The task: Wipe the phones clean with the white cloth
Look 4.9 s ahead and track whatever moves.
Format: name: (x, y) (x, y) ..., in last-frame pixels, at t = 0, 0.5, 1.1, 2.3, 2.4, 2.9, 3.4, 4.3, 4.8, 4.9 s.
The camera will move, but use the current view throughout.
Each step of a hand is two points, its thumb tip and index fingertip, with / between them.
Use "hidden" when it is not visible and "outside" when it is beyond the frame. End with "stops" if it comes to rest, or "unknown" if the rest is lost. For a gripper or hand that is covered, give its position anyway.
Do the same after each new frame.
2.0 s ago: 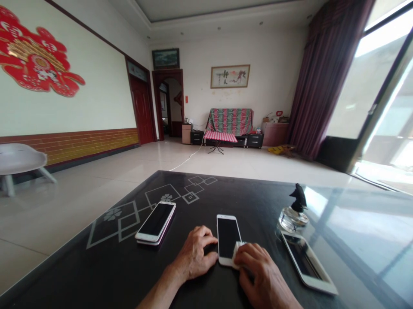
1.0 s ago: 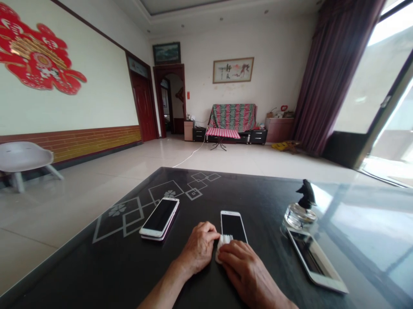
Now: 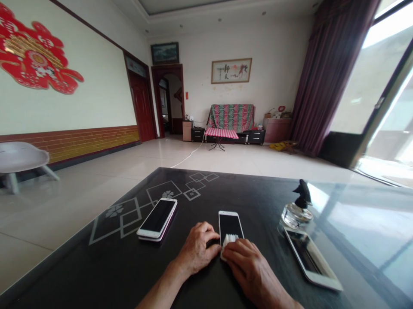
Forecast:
white cloth: (229, 241) (244, 241) (232, 238) (225, 206) (228, 208) (236, 221) (235, 220) (233, 220) (228, 207) (228, 208)
left hand: (218, 246)/(223, 240) (219, 246)/(223, 239) (213, 240)/(223, 241) (227, 266)/(222, 237) (227, 265)/(222, 237) (224, 266)/(223, 239) (218, 261)/(224, 241) (220, 261)/(222, 239) stops
right hand: (230, 258)/(222, 262) (250, 255)/(243, 257) (231, 253)/(223, 258) (225, 211)/(220, 215) (226, 215)/(221, 218) (236, 232)/(225, 229) (237, 233)/(225, 231) (236, 232)/(225, 230) (232, 213)/(224, 214) (232, 214)/(224, 214)

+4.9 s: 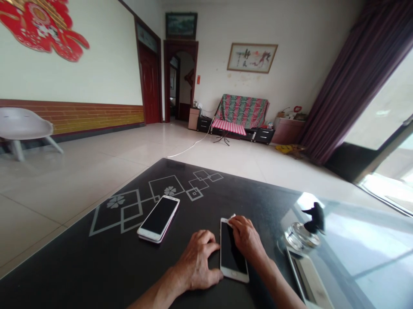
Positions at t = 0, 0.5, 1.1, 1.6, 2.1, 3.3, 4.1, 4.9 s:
white cloth: (232, 218) (242, 252) (234, 219) (240, 235) (246, 266) (240, 225) (242, 232) (251, 254)
white smartphone: (233, 250) (233, 250) (233, 250) (233, 250) (233, 250) (233, 250) (228, 254) (233, 268)
left hand: (221, 276)/(223, 252) (221, 276)/(224, 251) (222, 278)/(223, 251) (222, 278)/(224, 250) (222, 277)/(223, 250) (222, 279)/(223, 250) (207, 269)/(225, 245) (220, 294)/(223, 256)
right hand: (236, 225)/(227, 223) (245, 273)/(232, 262) (238, 227)/(229, 225) (245, 250)/(234, 242) (251, 289)/(238, 275) (244, 234)/(236, 229) (248, 237)/(241, 234) (258, 264)/(248, 255)

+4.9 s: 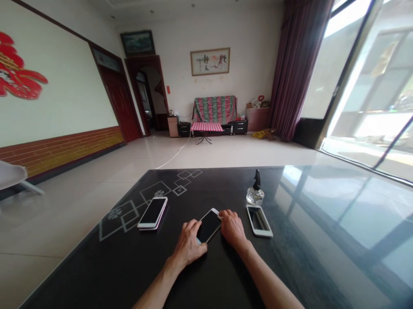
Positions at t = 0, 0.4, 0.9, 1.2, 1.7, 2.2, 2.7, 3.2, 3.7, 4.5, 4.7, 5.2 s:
white cloth: (220, 215) (221, 213) (225, 213) (228, 211) (226, 211) (222, 212) (225, 213) (223, 214) (222, 214) (223, 214) (223, 213) (215, 208)
white smartphone: (208, 227) (206, 226) (212, 222) (214, 222) (207, 213) (205, 213) (204, 212) (200, 220) (206, 220) (204, 221) (202, 214) (202, 210)
left hand: (201, 244)/(202, 223) (197, 243)/(202, 218) (207, 237)/(210, 212) (212, 233)/(217, 212) (204, 224)/(211, 204) (203, 222)/(208, 203) (202, 221)/(207, 203) (198, 209)/(193, 199) (194, 227)/(213, 211) (202, 233)/(213, 213) (201, 226)/(209, 207) (201, 221)/(208, 206)
right hand: (225, 220)/(219, 217) (225, 215)/(220, 215) (229, 207)/(225, 204) (231, 205)/(229, 203) (229, 209)/(225, 206) (225, 210)/(220, 210) (227, 207)/(223, 206) (226, 208)/(222, 207) (225, 208)/(222, 207) (225, 207)/(222, 207) (225, 207)/(222, 206) (218, 212)/(214, 209)

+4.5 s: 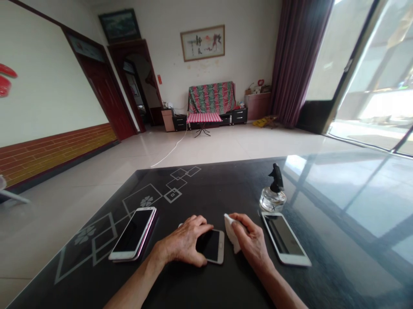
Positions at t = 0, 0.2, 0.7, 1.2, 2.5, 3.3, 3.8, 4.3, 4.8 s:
white cloth: (231, 232) (232, 231) (222, 226) (222, 225) (214, 237) (220, 225) (220, 230) (244, 254) (244, 254)
white smartphone: (205, 245) (201, 235) (200, 228) (205, 234) (199, 224) (199, 227) (200, 222) (201, 228) (268, 240)
left hand: (203, 263)/(216, 229) (200, 253)/(211, 221) (199, 243)/(209, 220) (205, 252)/(214, 225) (201, 236)/(202, 214) (200, 240)/(203, 217) (201, 235)/(203, 211) (212, 224)/(205, 213) (279, 233)/(261, 225)
right hand: (234, 222)/(229, 220) (234, 222)/(229, 219) (225, 232)/(218, 228) (228, 226)/(221, 222) (223, 235)/(216, 234) (227, 231)/(220, 231) (228, 234)/(221, 224) (223, 242)/(220, 219) (281, 255)/(280, 226)

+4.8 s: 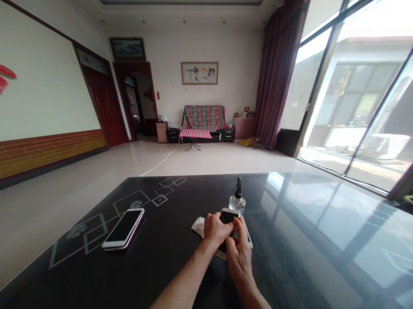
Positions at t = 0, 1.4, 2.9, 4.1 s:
white cloth: (199, 227) (199, 227) (190, 224) (192, 215)
white smartphone: (226, 229) (240, 234) (238, 228) (238, 228)
white smartphone: (123, 227) (123, 227) (135, 217) (182, 230)
left hand: (233, 224)/(224, 220) (233, 228)/(235, 220) (136, 230)/(131, 214) (184, 248)/(180, 219)
right hand: (231, 236)/(234, 219) (248, 226)/(247, 216) (199, 228)/(197, 222) (203, 222)/(200, 219)

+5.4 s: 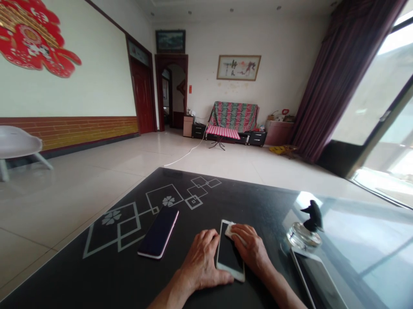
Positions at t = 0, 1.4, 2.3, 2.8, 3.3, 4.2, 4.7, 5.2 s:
white cloth: (230, 230) (224, 235) (220, 224) (223, 247) (228, 236) (226, 229) (228, 221) (234, 225)
left hand: (232, 283)/(225, 239) (231, 273)/(225, 244) (232, 274)/(223, 242) (229, 270)/(223, 247) (218, 267)/(225, 245) (220, 268)/(224, 247) stops
right hand: (235, 233)/(229, 232) (230, 239)/(226, 242) (224, 227)/(219, 229) (230, 253)/(222, 255) (234, 241)/(228, 237) (232, 232)/(227, 234) (232, 222)/(229, 222) (238, 229)/(232, 227)

